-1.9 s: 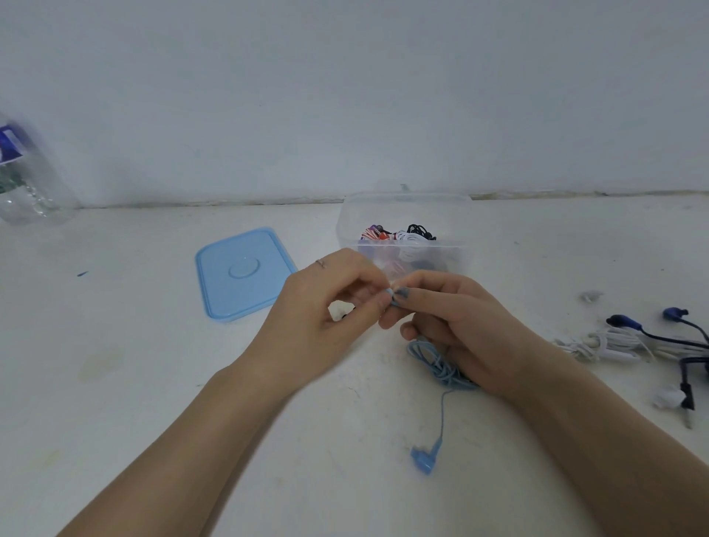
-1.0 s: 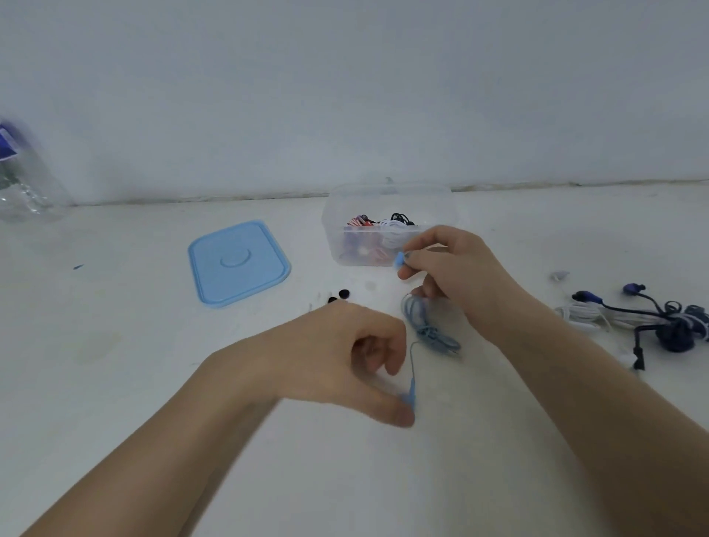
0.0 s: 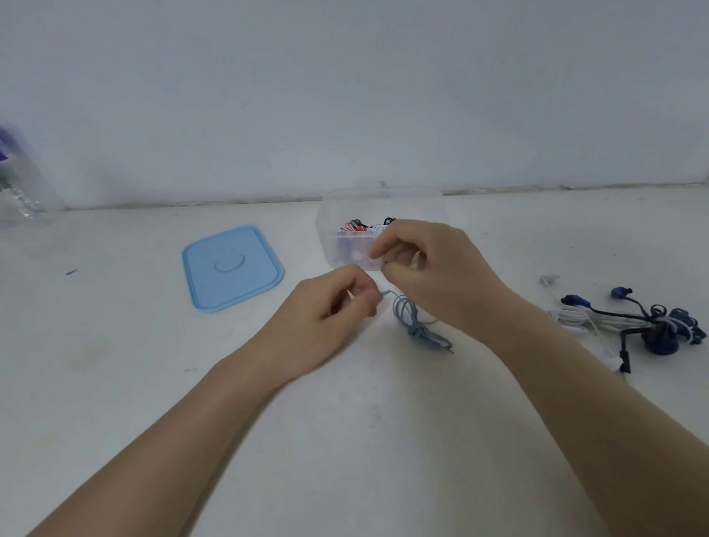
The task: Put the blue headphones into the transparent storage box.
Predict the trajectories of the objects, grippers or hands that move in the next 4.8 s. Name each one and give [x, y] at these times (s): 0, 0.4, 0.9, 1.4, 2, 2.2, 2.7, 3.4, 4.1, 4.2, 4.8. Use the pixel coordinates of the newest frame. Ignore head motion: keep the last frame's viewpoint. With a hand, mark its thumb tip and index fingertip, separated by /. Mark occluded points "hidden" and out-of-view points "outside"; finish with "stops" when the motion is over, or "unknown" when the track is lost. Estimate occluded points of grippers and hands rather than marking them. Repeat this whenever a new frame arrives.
left hand: [374, 293]/[373, 309] [361, 259]/[361, 293] [360, 291]/[367, 286] [365, 286]/[370, 284] [365, 291]/[370, 280] [361, 289]/[371, 279] [364, 287]/[376, 278] [369, 293]/[373, 281] [364, 289]/[370, 277] [362, 290]/[370, 277] [366, 288]/[370, 283]
right hand: [396, 267]/[375, 261] [378, 287]/[377, 272] [393, 278]/[375, 263] [389, 276]/[376, 267] [384, 279]/[375, 271] [382, 278]/[379, 269] [380, 281]/[382, 281] [384, 284]/[379, 284] stops

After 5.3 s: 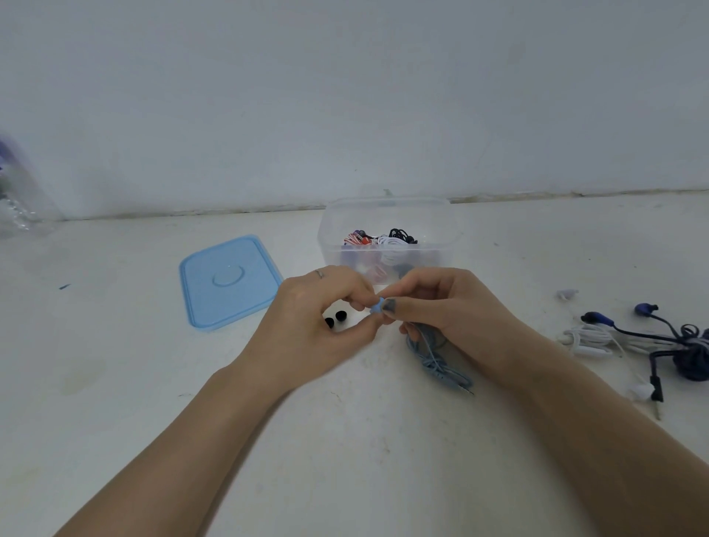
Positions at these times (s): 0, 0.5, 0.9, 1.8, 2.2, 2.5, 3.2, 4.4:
light blue earphones: [432, 358] [433, 358] [433, 358] [443, 350] [442, 352] [440, 350] [440, 352] [443, 347]
left hand: [374, 309]/[365, 305] [360, 307]/[372, 300] [370, 304]/[370, 302] [378, 295]/[378, 289] [386, 295]/[382, 290] [386, 298]/[382, 287] [386, 308]/[370, 301] [387, 296]/[386, 284]
right hand: [388, 307]/[380, 307] [390, 306]/[382, 304] [388, 304]/[382, 303] [396, 292]/[381, 296] [394, 296]/[385, 295] [394, 300]/[387, 294] [391, 309]/[383, 303] [397, 297]/[379, 292]

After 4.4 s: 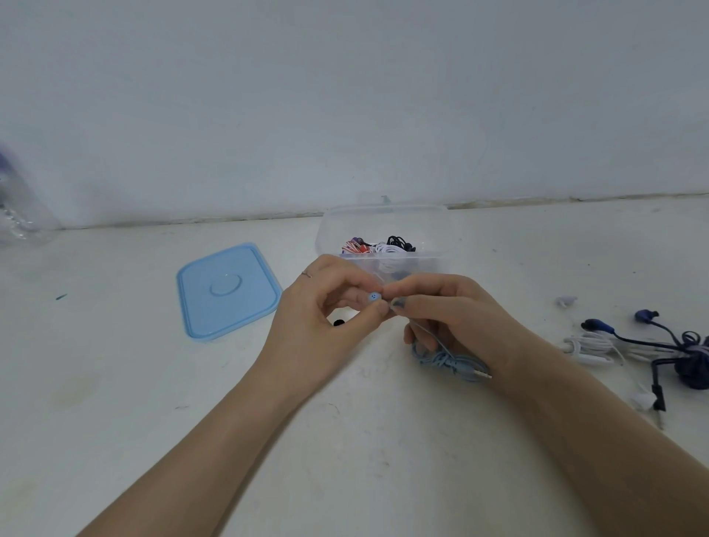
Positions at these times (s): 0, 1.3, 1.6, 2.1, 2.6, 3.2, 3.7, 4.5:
light blue earphones: [442, 357] [424, 339] [421, 339] [407, 346] [398, 338] [407, 343] [410, 343] [390, 305]
left hand: [384, 305]/[384, 294] [379, 309]/[371, 301] [376, 306]/[365, 301] [386, 311]/[364, 304] [373, 314]/[371, 294] [371, 304]/[373, 292] [370, 303]/[365, 296] [366, 270]/[358, 268]
right hand: [395, 306]/[376, 301] [428, 221]/[403, 236] [441, 302]/[439, 287] [401, 339]/[412, 307] [403, 328]/[392, 308] [388, 303]/[376, 298] [390, 305]/[373, 299] [396, 315]/[400, 304]

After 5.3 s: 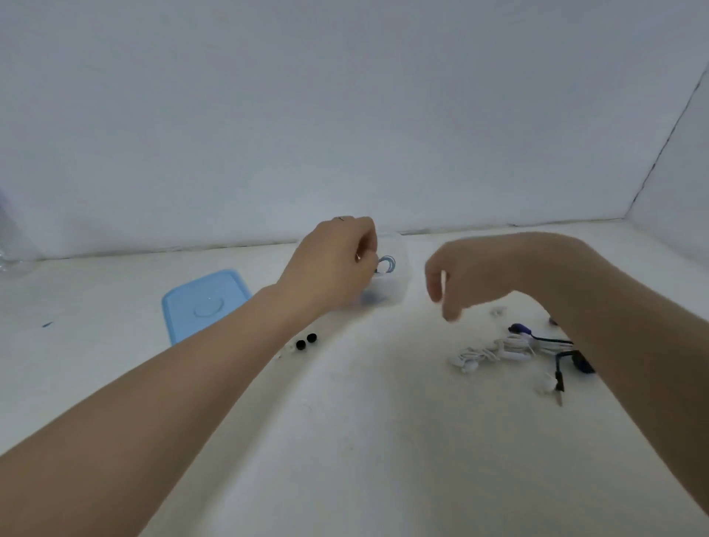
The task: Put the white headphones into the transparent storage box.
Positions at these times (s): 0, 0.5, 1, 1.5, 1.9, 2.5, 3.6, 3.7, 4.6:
light blue earphones: [383, 265] [364, 264] stops
white earphones: [493, 354] [468, 379] [369, 348] [354, 336] [353, 332] [347, 336] [339, 341] [339, 340] [347, 339]
left hand: [361, 249]/[368, 253] [399, 360]/[402, 345] [281, 299]/[305, 296] [284, 336]/[292, 330] [294, 344]/[293, 342] [304, 341]/[302, 343] [324, 334]/[315, 325] [324, 335]/[317, 325] [326, 337]/[326, 326]
right hand: [446, 312]/[438, 300] [430, 354]/[427, 342] [351, 314]/[348, 318] [342, 313]/[333, 312] [343, 312]/[338, 316] [339, 312]/[337, 313] [330, 316]/[328, 319] [332, 316]/[328, 318] [337, 324]/[343, 324]

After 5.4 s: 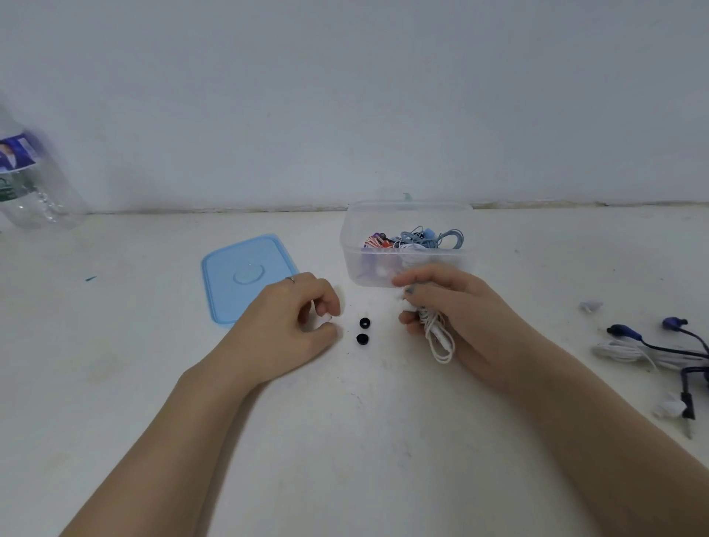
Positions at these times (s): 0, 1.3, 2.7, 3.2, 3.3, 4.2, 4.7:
left hand: [334, 329]/[336, 319] [357, 307]/[364, 298] [380, 311]/[383, 300] [390, 310]/[377, 299] [391, 315]/[380, 302] [382, 309]/[391, 306] [384, 311]/[388, 304]
right hand: [407, 296]/[394, 287] [391, 306]/[387, 281] [402, 310]/[388, 288] [405, 322]/[378, 289] [408, 321]/[377, 292] [406, 313]/[384, 298] [400, 314]/[378, 298]

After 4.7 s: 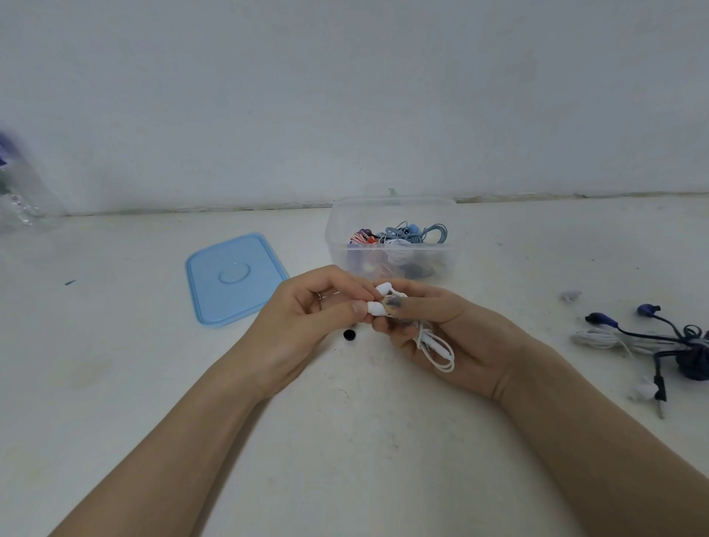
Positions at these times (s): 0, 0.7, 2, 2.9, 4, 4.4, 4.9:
white earphones: [423, 333] [421, 331] [419, 329] [418, 328] [418, 327] [414, 327] [407, 321]
left hand: [369, 306]/[373, 300] [375, 302]/[378, 294] [369, 288]/[380, 292] [364, 290]/[371, 292] [371, 297]/[371, 292] [368, 299]/[366, 292] [360, 293]/[366, 289]
right hand: [385, 309]/[364, 294] [383, 302]/[362, 283] [383, 292]/[365, 278] [383, 294]/[371, 276] [384, 292]/[365, 274] [382, 295]/[365, 280] [381, 290]/[372, 269]

